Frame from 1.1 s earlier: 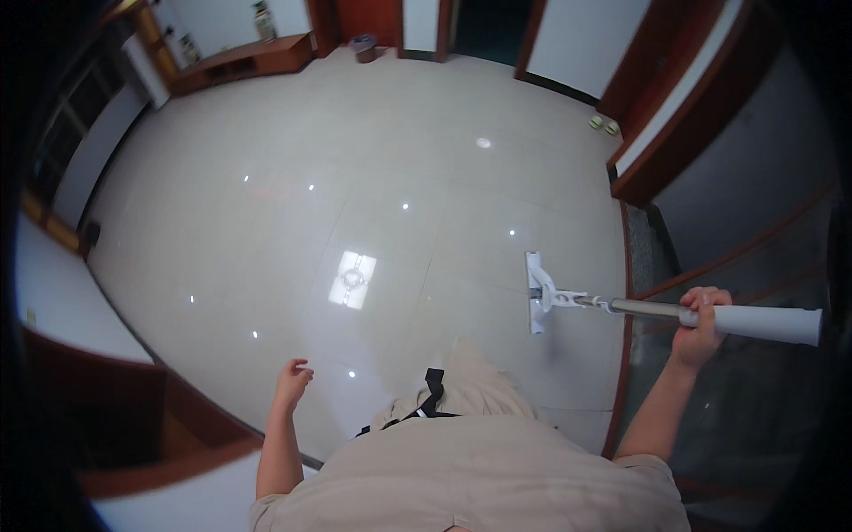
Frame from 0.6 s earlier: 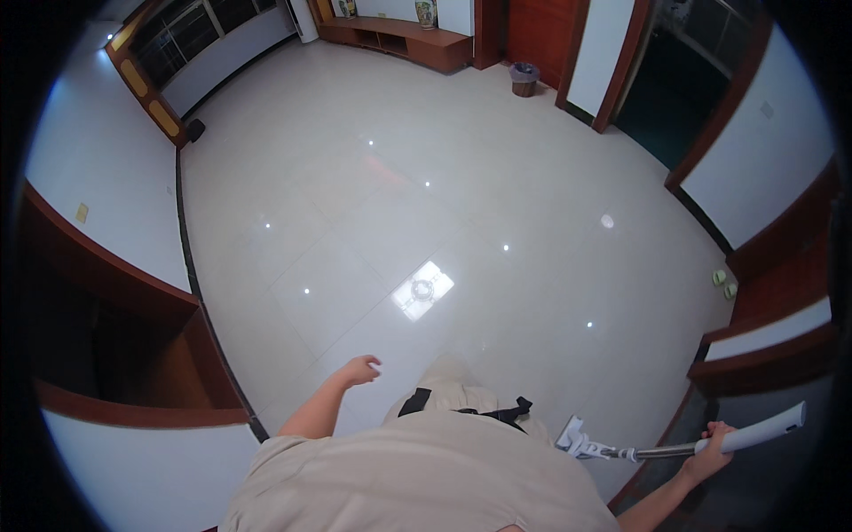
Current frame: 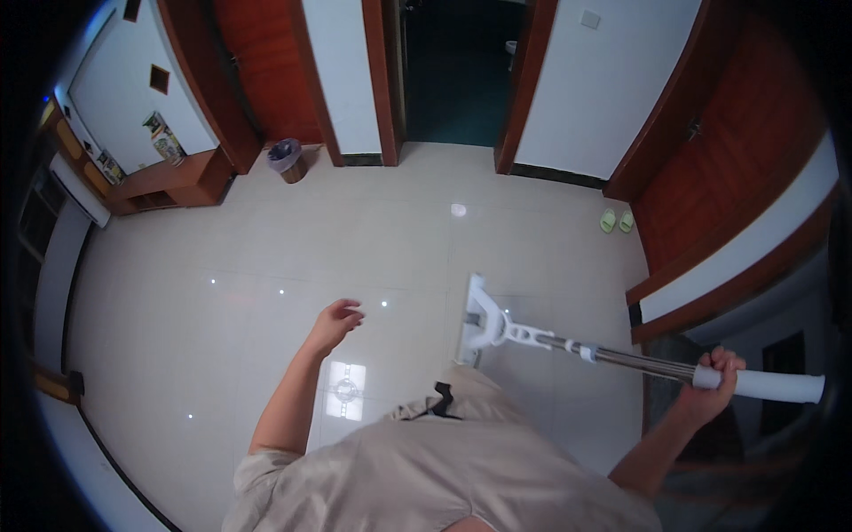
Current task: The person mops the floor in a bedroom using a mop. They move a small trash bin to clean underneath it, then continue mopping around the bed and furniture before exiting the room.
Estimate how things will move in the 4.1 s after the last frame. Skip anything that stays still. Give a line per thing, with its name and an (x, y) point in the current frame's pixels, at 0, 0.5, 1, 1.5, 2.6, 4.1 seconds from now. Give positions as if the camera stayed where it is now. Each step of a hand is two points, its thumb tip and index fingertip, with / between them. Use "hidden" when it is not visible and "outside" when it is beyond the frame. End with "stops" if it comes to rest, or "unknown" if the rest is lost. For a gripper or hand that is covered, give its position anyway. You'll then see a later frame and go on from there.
white sponge mop with metal pole: (592, 354) (508, 116) (501, 128) (489, 113) (509, 109) (511, 86)
left hand: (358, 314)/(360, 305) (465, 177)/(481, 194) (496, 111)/(498, 115) (485, 104)/(488, 105) (506, 93)/(507, 100) (606, 88)/(610, 90)
right hand: (729, 360)/(726, 369) (662, 75)/(643, 81) (565, 210)/(561, 212) (485, 155)/(489, 152) (462, 131)/(468, 139) (471, 66)/(472, 70)

